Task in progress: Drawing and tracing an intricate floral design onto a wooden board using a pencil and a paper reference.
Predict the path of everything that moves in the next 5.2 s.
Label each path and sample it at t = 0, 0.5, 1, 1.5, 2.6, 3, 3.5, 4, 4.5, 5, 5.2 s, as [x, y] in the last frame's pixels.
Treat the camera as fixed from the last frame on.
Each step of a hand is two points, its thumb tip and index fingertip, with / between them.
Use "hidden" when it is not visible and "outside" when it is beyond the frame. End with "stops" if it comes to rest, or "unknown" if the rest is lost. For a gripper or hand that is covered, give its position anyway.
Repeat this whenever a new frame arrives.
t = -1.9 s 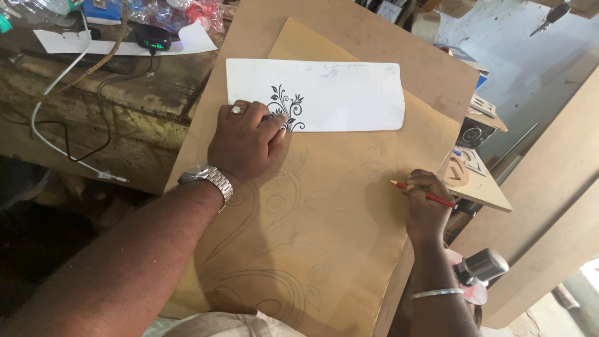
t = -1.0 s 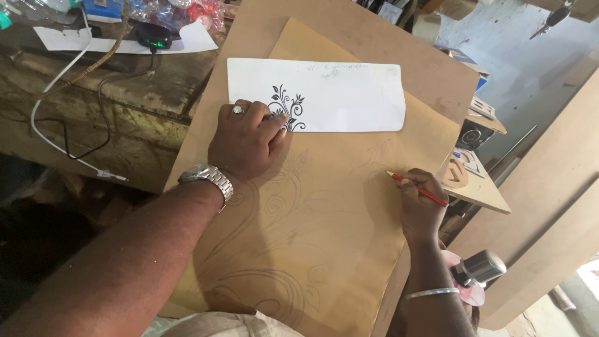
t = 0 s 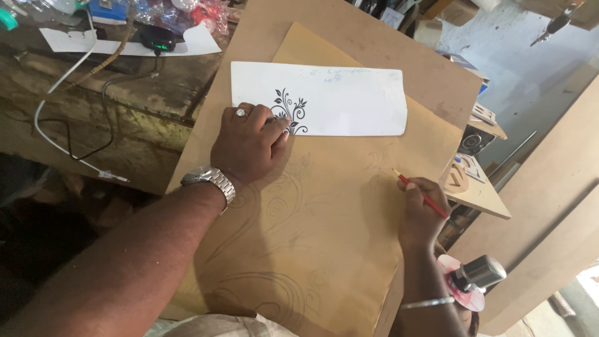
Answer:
red pencil: [423, 196] [412, 206] [413, 209] [409, 207] [397, 205] [393, 208] [390, 210] [387, 212] [387, 212] [392, 210] [395, 213]
right hand: [412, 186]/[410, 181] [400, 189]/[399, 188] [402, 193]/[399, 192] [397, 189]/[395, 187] [381, 191]/[379, 189] [374, 195]/[375, 193] [371, 200]/[371, 198] [366, 204]/[367, 201] [363, 205]/[366, 202] [378, 202]/[376, 201] [376, 203]/[375, 202]

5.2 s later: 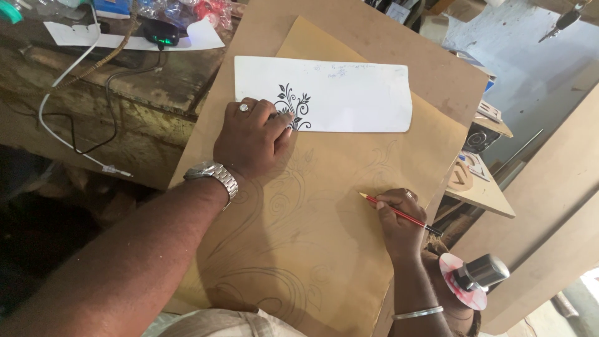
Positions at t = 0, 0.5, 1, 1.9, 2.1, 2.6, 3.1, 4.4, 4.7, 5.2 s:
right hand: [380, 202]/[380, 201] [369, 206]/[372, 203] [366, 206]/[368, 202] [369, 203]/[370, 199] [372, 198]/[375, 192] [374, 197]/[375, 191] [380, 191]/[382, 185] [384, 191]/[386, 188] stops

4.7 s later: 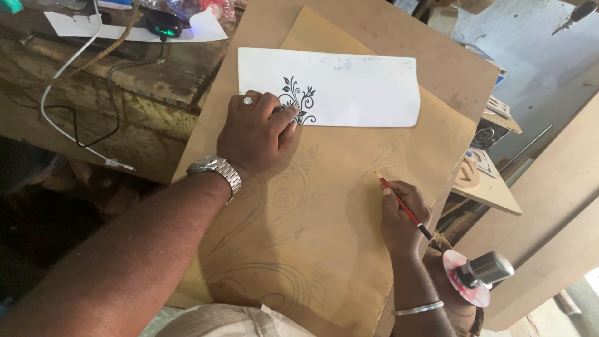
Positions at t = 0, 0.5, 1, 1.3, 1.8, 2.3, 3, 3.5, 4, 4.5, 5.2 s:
red pencil: [403, 205] [405, 207] [415, 199] [426, 188] [422, 191] [421, 192] [421, 194] [426, 191] [422, 192] stops
right hand: [389, 188]/[391, 185] [390, 189]/[392, 187] [399, 185]/[398, 181] [410, 175]/[409, 171] [404, 178]/[404, 174] [403, 180]/[404, 175] [403, 180]/[403, 177] [410, 178]/[408, 174] [406, 177]/[405, 174] stops

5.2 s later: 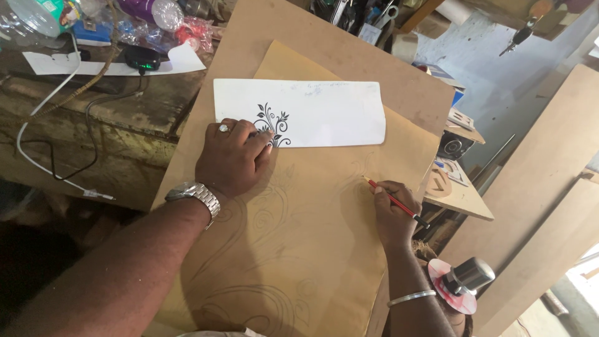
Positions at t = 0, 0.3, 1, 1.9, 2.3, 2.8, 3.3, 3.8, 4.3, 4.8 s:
right hand: [380, 188]/[379, 186] [380, 188]/[380, 186] [379, 188]/[378, 186] [380, 188]/[379, 186] [379, 188]/[378, 185] [383, 187]/[382, 184] [387, 184]/[386, 181] [391, 182]/[390, 179] [389, 184]/[388, 181] [385, 186]/[383, 184]

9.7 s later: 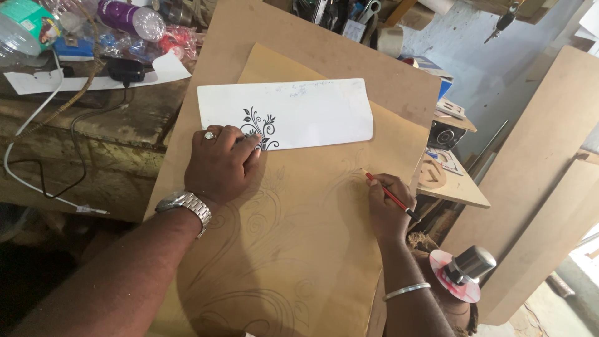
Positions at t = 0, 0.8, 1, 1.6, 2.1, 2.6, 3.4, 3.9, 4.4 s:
red pencil: [390, 195] [395, 195] [395, 196] [394, 194] [395, 197] [396, 196] [398, 198] [399, 180] [384, 150]
white paper with floral print: [285, 115] [285, 115] [285, 115] [285, 115] [285, 115] [285, 115] [285, 115] [282, 104] [266, 89]
large brown tracing sheet: [291, 209] [291, 209] [291, 209] [291, 209] [291, 209] [291, 209] [291, 209] [288, 197] [281, 172]
left hand: [257, 154]/[256, 140] [257, 154]/[257, 140] [257, 155]/[256, 140] [258, 154]/[257, 140] [257, 154]/[257, 139] [258, 154]/[257, 140] [257, 155]/[257, 140] [255, 146]/[254, 132] [251, 138]/[246, 128]
right hand: [377, 182]/[375, 180] [383, 180]/[380, 178] [383, 183]/[382, 180] [382, 180]/[380, 178] [384, 183]/[381, 182] [383, 183]/[380, 180] [384, 186]/[381, 182] [391, 164]/[391, 151] [373, 142]/[375, 128]

